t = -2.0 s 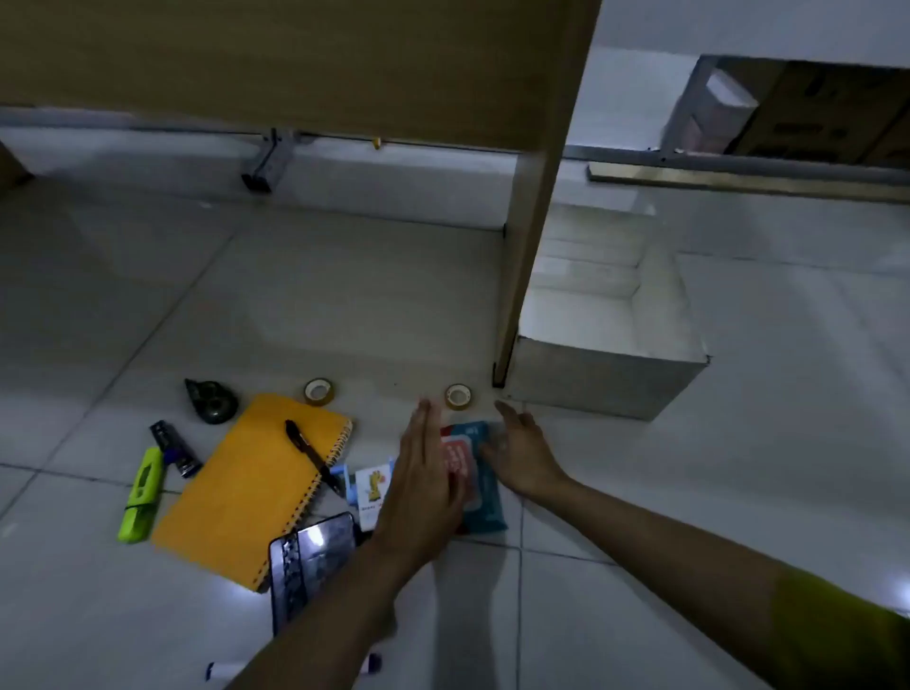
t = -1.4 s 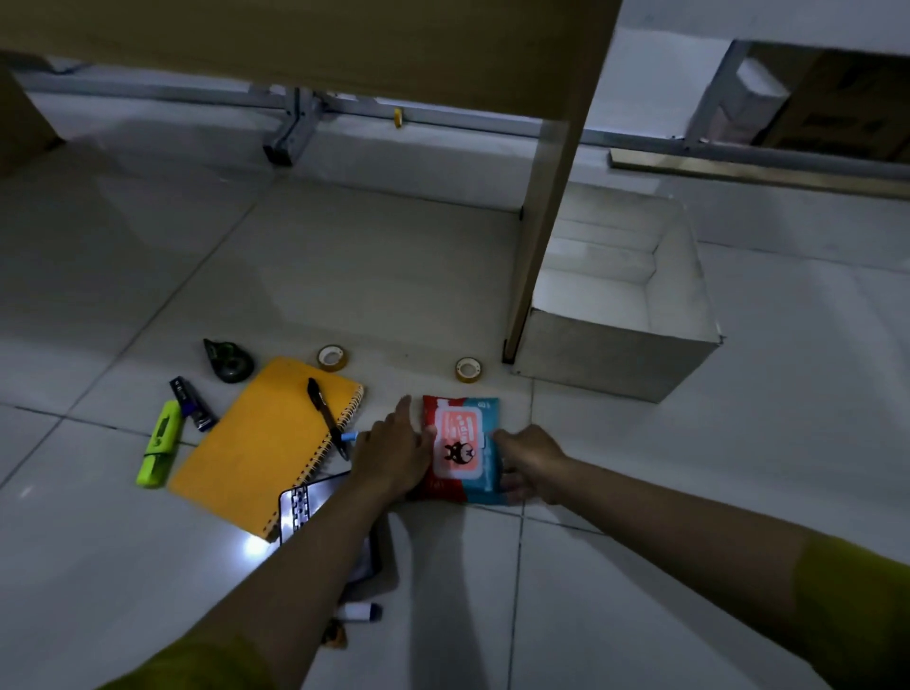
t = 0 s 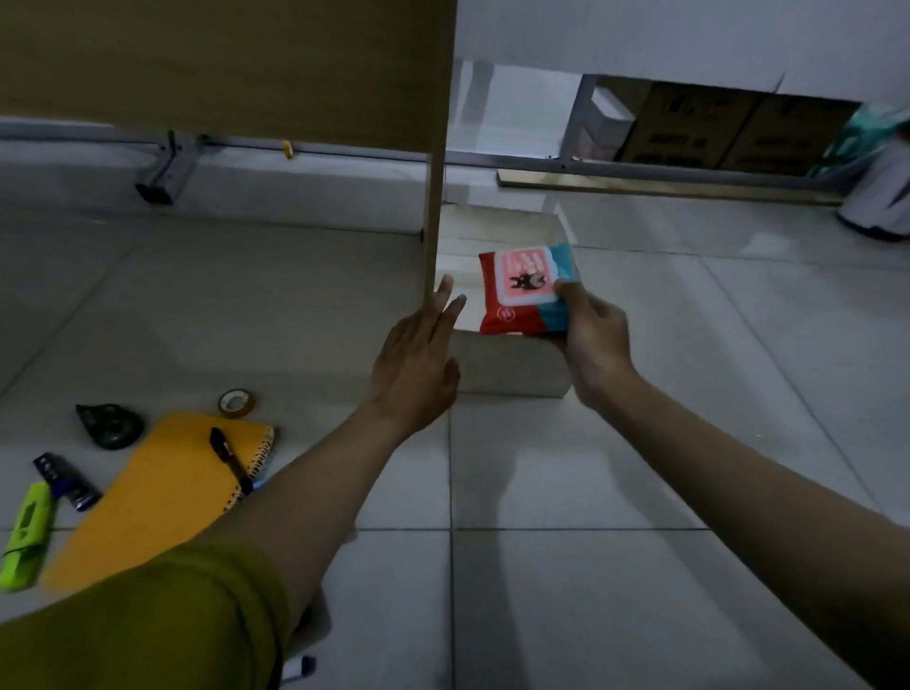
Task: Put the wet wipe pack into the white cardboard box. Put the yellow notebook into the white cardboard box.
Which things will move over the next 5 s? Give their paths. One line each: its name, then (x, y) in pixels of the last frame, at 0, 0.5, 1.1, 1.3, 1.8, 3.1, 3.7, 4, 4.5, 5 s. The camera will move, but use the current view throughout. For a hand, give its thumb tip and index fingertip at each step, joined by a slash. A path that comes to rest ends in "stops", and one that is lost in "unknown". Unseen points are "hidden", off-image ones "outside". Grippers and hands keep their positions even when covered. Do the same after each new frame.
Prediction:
red and teal wet wipe pack: (526, 289) (514, 272) (461, 295) (463, 306) (463, 307) (450, 307) stops
yellow spiral notebook: (159, 498) (159, 498) (159, 498) (159, 498) (159, 498) (159, 498) (159, 498) (166, 501) (181, 434) (276, 435)
left hand: (454, 365)/(455, 300) (465, 340)/(463, 302) (454, 358)/(454, 315) (455, 358)/(454, 314) (457, 352)/(452, 317) (252, 476)/(237, 429) (170, 529)/(128, 517) (101, 539)/(39, 556) (31, 494)/(66, 491) (181, 438)/(183, 442)
right hand: (555, 285)/(549, 286) (524, 266)/(531, 272) (465, 293)/(474, 296) (475, 309)/(485, 313) (471, 306)/(482, 308) (347, 445)/(334, 427) (248, 445)/(270, 402) (253, 445)/(250, 437) (290, 396)/(277, 385) (344, 374)/(342, 379)

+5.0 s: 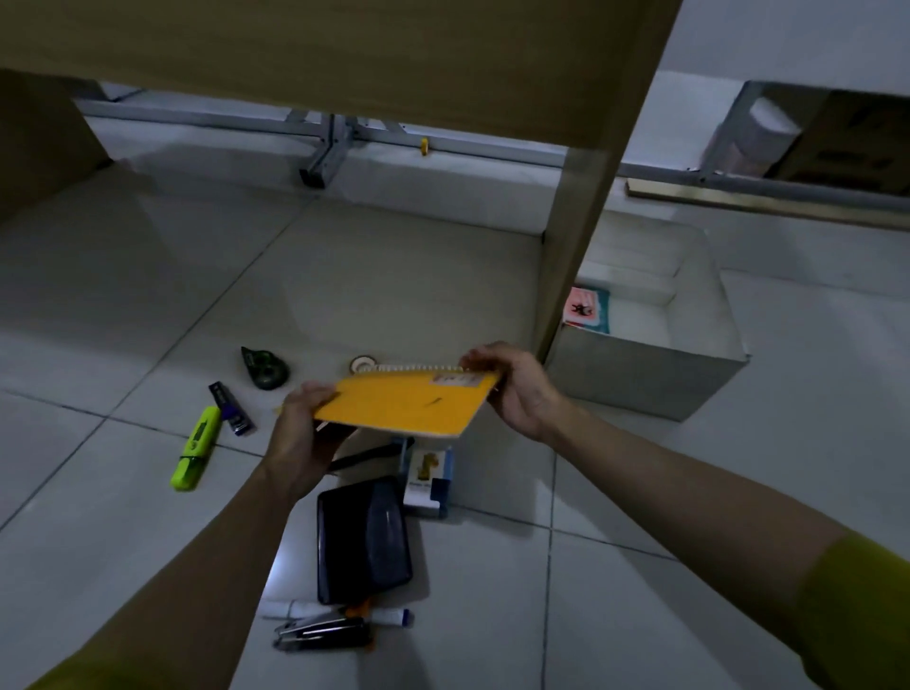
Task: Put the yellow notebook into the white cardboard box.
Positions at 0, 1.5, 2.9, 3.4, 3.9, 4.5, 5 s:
yellow spiral notebook: (409, 400) (714, 312) (623, 300) (619, 306) (627, 305) stops
left hand: (331, 386)/(332, 390) (637, 305)/(627, 307) (592, 331)/(592, 332) (595, 330)/(595, 329) (579, 366)/(591, 309) (447, 414)/(422, 389) (452, 452)/(408, 445)
right hand: (475, 355)/(476, 358) (795, 357)/(793, 339) (667, 303)/(656, 313) (636, 304)/(676, 318) (673, 275)/(688, 265) (558, 371)/(553, 344) (485, 486)/(489, 433)

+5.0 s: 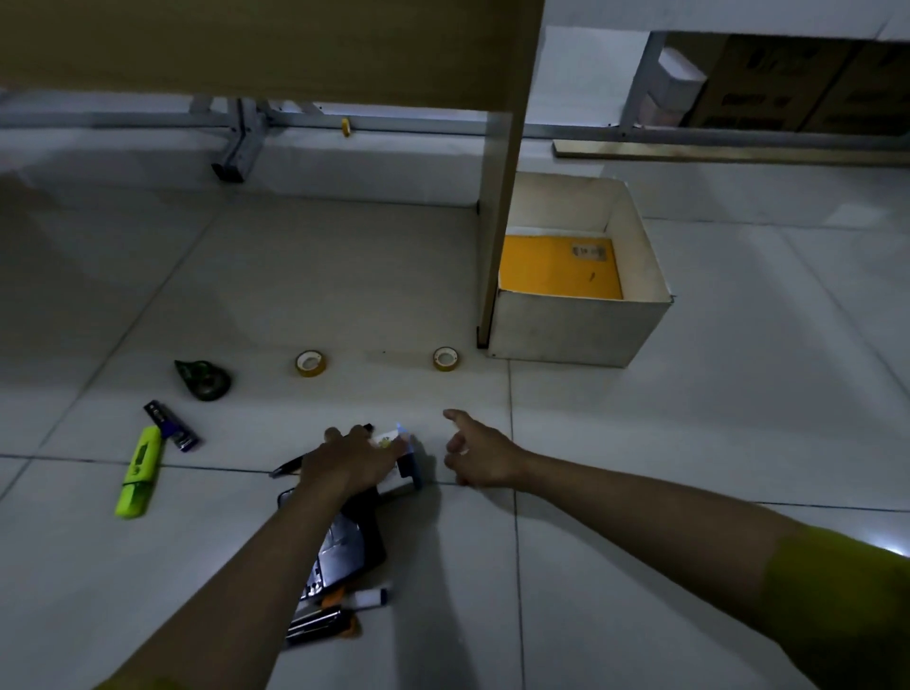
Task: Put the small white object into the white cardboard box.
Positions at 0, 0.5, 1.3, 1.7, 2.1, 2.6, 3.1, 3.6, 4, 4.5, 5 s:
small white and blue pencil sharpener: (395, 458) (438, 452) (568, 316) (599, 261) (603, 232) (566, 254) (558, 266) (543, 278) (537, 276) (539, 277) (526, 273)
left hand: (408, 433)/(365, 434) (445, 449)/(400, 422) (565, 334)/(525, 284) (606, 297)/(578, 224) (601, 261)/(568, 205) (554, 278)/(547, 236) (518, 272)/(540, 255) (527, 287)/(546, 260) (516, 276)/(538, 259) (543, 279)/(553, 254) (573, 276)/(575, 256)
right hand: (445, 460)/(444, 408) (440, 466)/(435, 439) (569, 310)/(557, 295) (604, 261)/(590, 252) (608, 246)/(606, 224) (587, 276)/(594, 267) (580, 281)/(589, 273) (580, 284)/(587, 282) (578, 286)/(588, 292) (584, 280)/(593, 269) (576, 283)/(577, 259)

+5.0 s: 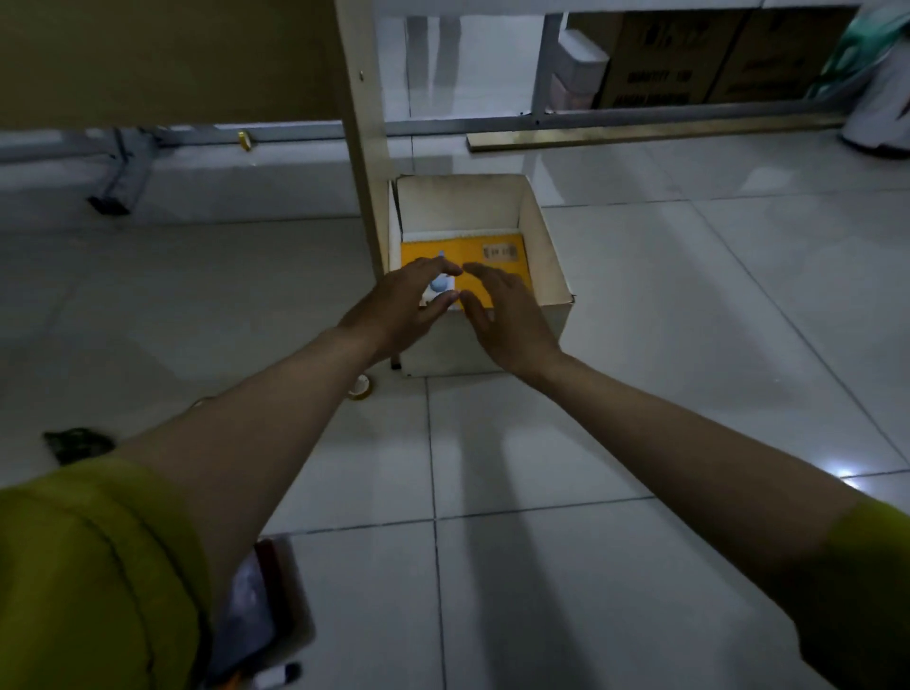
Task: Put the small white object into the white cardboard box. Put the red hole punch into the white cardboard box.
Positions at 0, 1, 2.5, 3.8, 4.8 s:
red hole punch with black base: (249, 609) (249, 609) (329, 387) (465, 222) (433, 249)
left hand: (456, 290)/(459, 266) (211, 519)/(168, 527) (312, 419)/(319, 366) (451, 292)/(445, 295) (450, 294)/(450, 286)
right hand: (465, 296)/(466, 268) (264, 545)/(276, 516) (337, 355)/(343, 364) (465, 200)/(492, 205) (457, 224)/(461, 232)

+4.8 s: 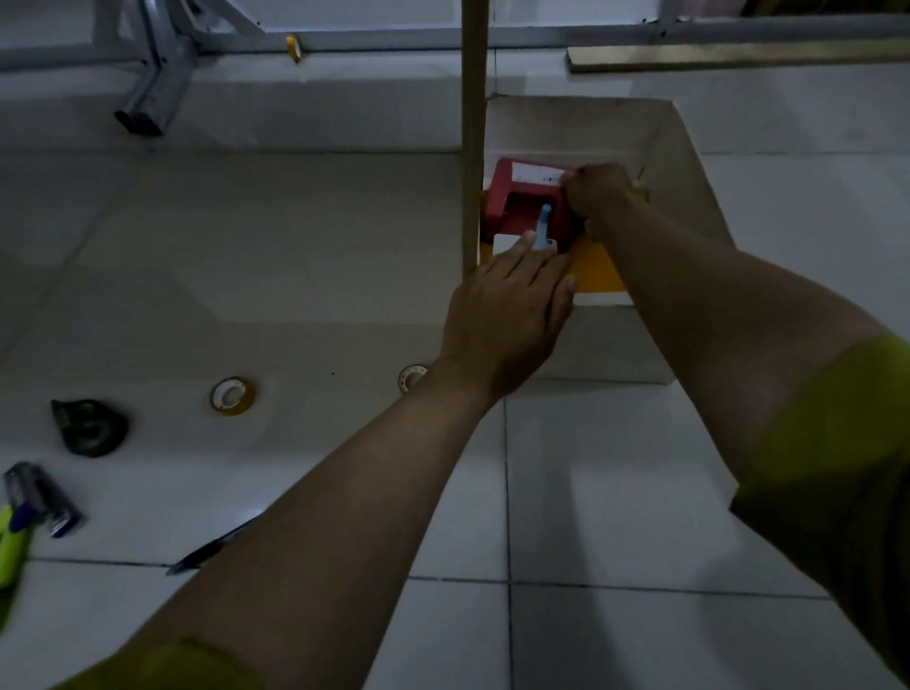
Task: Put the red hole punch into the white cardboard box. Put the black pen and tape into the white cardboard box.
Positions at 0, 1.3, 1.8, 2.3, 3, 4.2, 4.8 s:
black pen: (213, 548) (213, 548) (213, 548) (241, 562) (252, 502) (380, 445) (547, 281)
small yellow tape roll: (414, 378) (414, 378) (414, 378) (414, 378) hidden (478, 399) (632, 263)
left hand: (569, 280)/(560, 263) (347, 442)/(325, 362) (235, 564)/(216, 503) (230, 569)/(240, 535) (268, 491)/(278, 499) (372, 428)/(401, 459) (512, 314)/(525, 297)
right hand: (568, 170)/(569, 183) (404, 389)/(396, 289) (298, 514)/(280, 439) (310, 524)/(293, 496) (368, 419)/(369, 368) (496, 366)/(458, 391) (646, 235)/(627, 247)

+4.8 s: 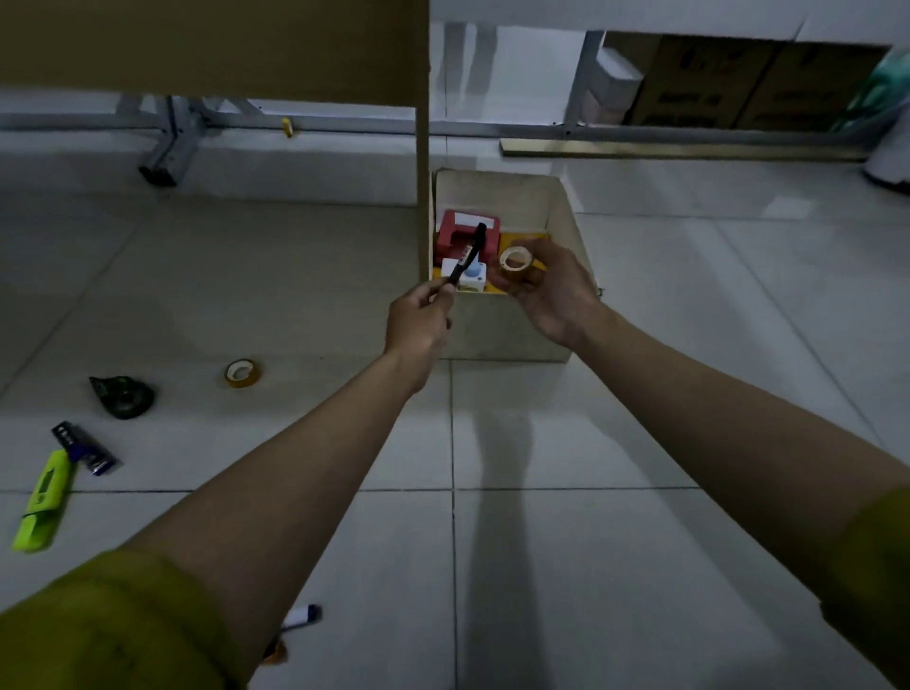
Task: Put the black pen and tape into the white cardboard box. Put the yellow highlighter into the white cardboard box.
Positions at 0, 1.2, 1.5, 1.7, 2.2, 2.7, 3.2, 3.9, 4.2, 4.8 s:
black pen: (464, 260) (526, 236) (517, 254) (513, 253) (503, 251) (494, 254) (480, 259) hidden hidden hidden
small yellow tape roll: (515, 259) (518, 243) hidden hidden hidden hidden (482, 284) hidden hidden hidden
yellow highlighter: (44, 499) (44, 499) (44, 499) (44, 499) (44, 499) (44, 499) (44, 499) (44, 499) (65, 483) (50, 494)
left hand: (448, 285)/(456, 278) (495, 265)/(494, 258) (489, 263)/(480, 279) (488, 268)/(476, 288) (492, 268)/(475, 287) (476, 312)/(469, 274) (340, 377)/(337, 333) (121, 483)/(72, 453) (76, 507)/(27, 489) (60, 499)/(60, 513)
right hand: (522, 244)/(511, 249) (525, 223)/(524, 227) (518, 240)/(522, 238) unknown

